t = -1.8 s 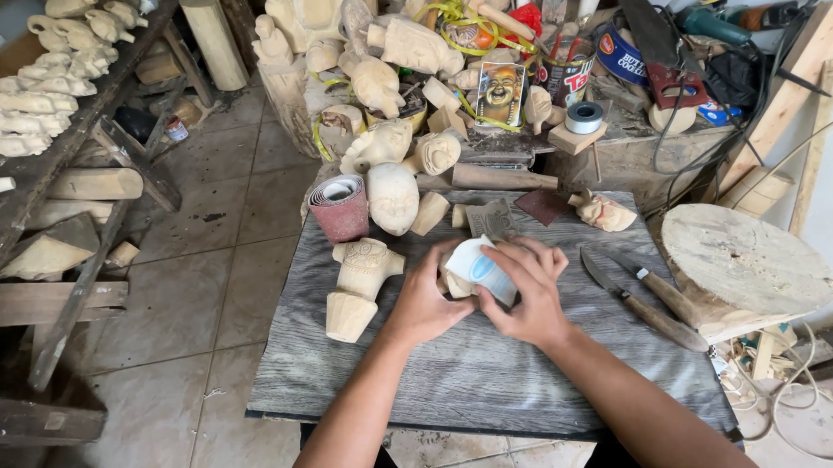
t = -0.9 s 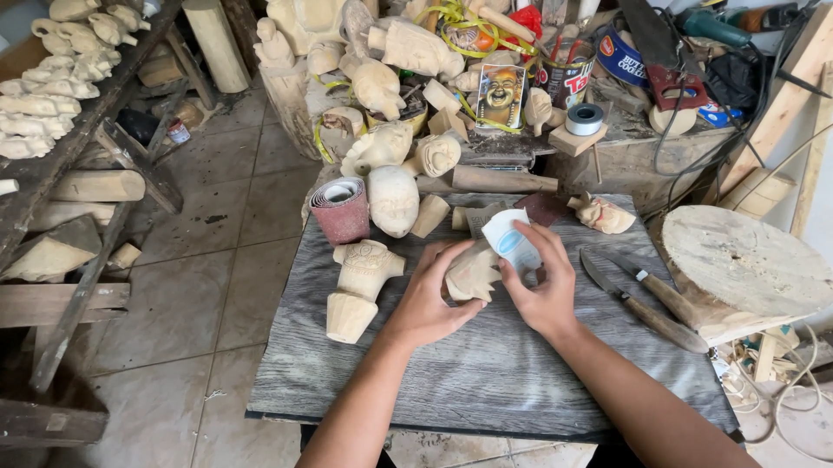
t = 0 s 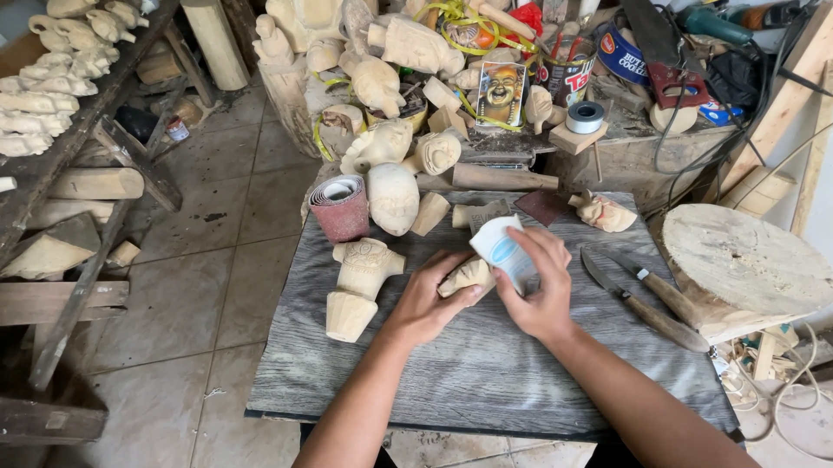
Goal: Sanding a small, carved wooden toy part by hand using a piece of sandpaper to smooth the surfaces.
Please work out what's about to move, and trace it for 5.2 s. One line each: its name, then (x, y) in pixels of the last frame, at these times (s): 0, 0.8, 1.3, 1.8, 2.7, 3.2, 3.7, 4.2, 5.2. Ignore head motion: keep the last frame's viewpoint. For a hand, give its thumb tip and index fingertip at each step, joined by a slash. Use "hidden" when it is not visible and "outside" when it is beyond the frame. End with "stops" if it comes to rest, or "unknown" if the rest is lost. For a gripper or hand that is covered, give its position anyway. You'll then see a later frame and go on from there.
small carved wooden head: (467, 277) (461, 284) (457, 287) (454, 288) (452, 289) (453, 288) (457, 282) (463, 279) (464, 278)
white sandpaper piece with blue logo: (504, 251) (483, 264) (479, 267) (478, 271) (475, 278) (479, 270) (487, 261) (498, 251) (495, 252)
left hand: (477, 290)/(478, 257) (458, 276)/(463, 255) (448, 268)/(463, 250) (448, 265)/(466, 247) (444, 261)/(465, 243) (443, 263)/(464, 245) (445, 264)/(466, 247) (449, 268)/(469, 249) (454, 274)/(463, 248)
right hand: (496, 270)/(511, 231) (478, 288)/(488, 244) (474, 289)/(483, 248) (472, 295)/(481, 253) (472, 309)/(478, 259) (472, 297)/(483, 249) (480, 288)/(491, 241) (490, 274)/(501, 231) (487, 271)/(500, 232)

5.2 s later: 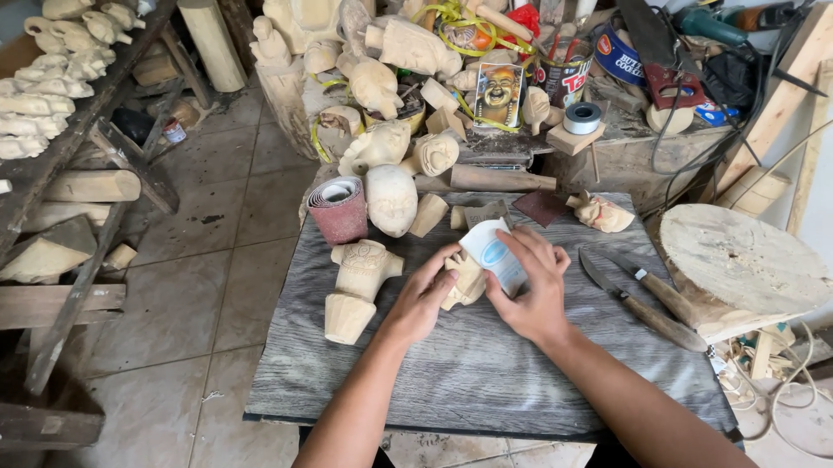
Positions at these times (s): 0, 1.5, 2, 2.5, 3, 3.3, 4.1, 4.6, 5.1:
left hand: (454, 276)/(463, 250) (482, 298)/(466, 250) (479, 294)/(466, 251) (478, 294)/(466, 250) stops

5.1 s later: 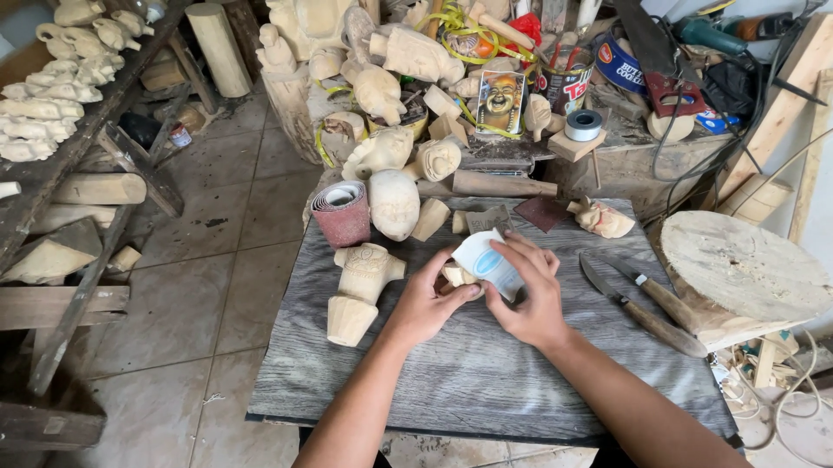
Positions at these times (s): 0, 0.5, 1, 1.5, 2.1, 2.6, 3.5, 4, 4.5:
white sandpaper piece with blue logo: (488, 263) (492, 257) (509, 244) (508, 245) (494, 258) (495, 256) (506, 246) (505, 246) (496, 252)
right hand: (483, 284)/(493, 245) (485, 278)/(496, 239) (504, 266)/(518, 229) (503, 268)/(518, 229) (485, 280)/(501, 238) (489, 277)/(501, 235) (499, 266)/(513, 228) (500, 266)/(512, 230) (493, 274)/(503, 235)

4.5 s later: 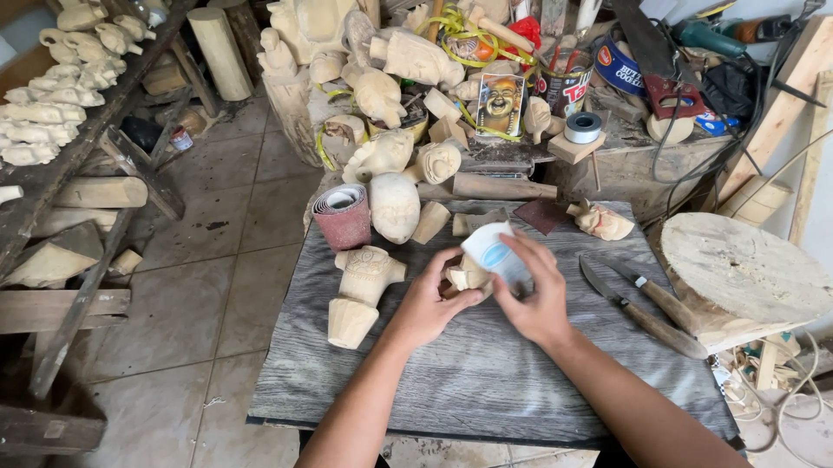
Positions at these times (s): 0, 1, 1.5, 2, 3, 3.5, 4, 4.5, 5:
white sandpaper piece with blue logo: (496, 255) (496, 260) (499, 256) (503, 259) (512, 248) (512, 249) (508, 250) (495, 261) (487, 268)
left hand: (480, 299)/(465, 255) (474, 292)/(462, 256) (471, 287)/(458, 251) (463, 284)/(452, 252) (459, 277)/(450, 246) stops
right hand: (493, 277)/(503, 238) (492, 279)/(503, 243) (494, 277)/(508, 240) (495, 280)/(513, 241) (505, 268)/(524, 231) (505, 269)/(522, 232) (500, 271)/(516, 233) (489, 282)/(501, 243) (480, 290)/(493, 250)

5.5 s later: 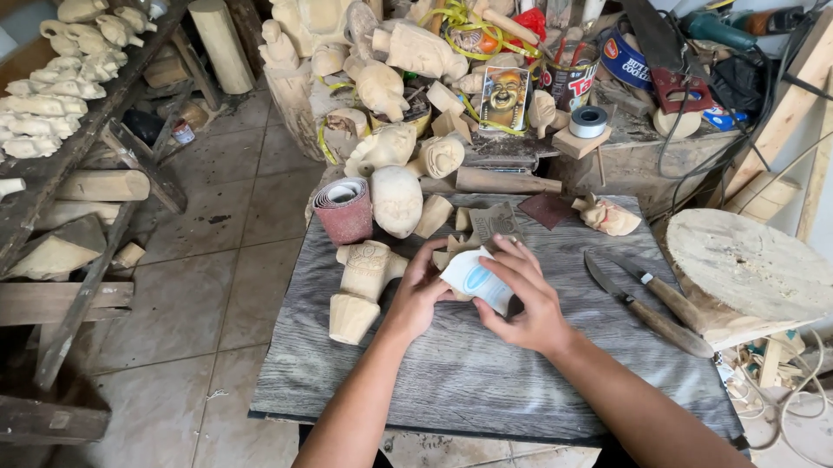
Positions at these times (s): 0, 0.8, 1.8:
white sandpaper piece with blue logo: (478, 278) (496, 252) (476, 270)
right hand: (473, 300)/(481, 261) (491, 276)/(503, 235) (473, 295)/(481, 251)

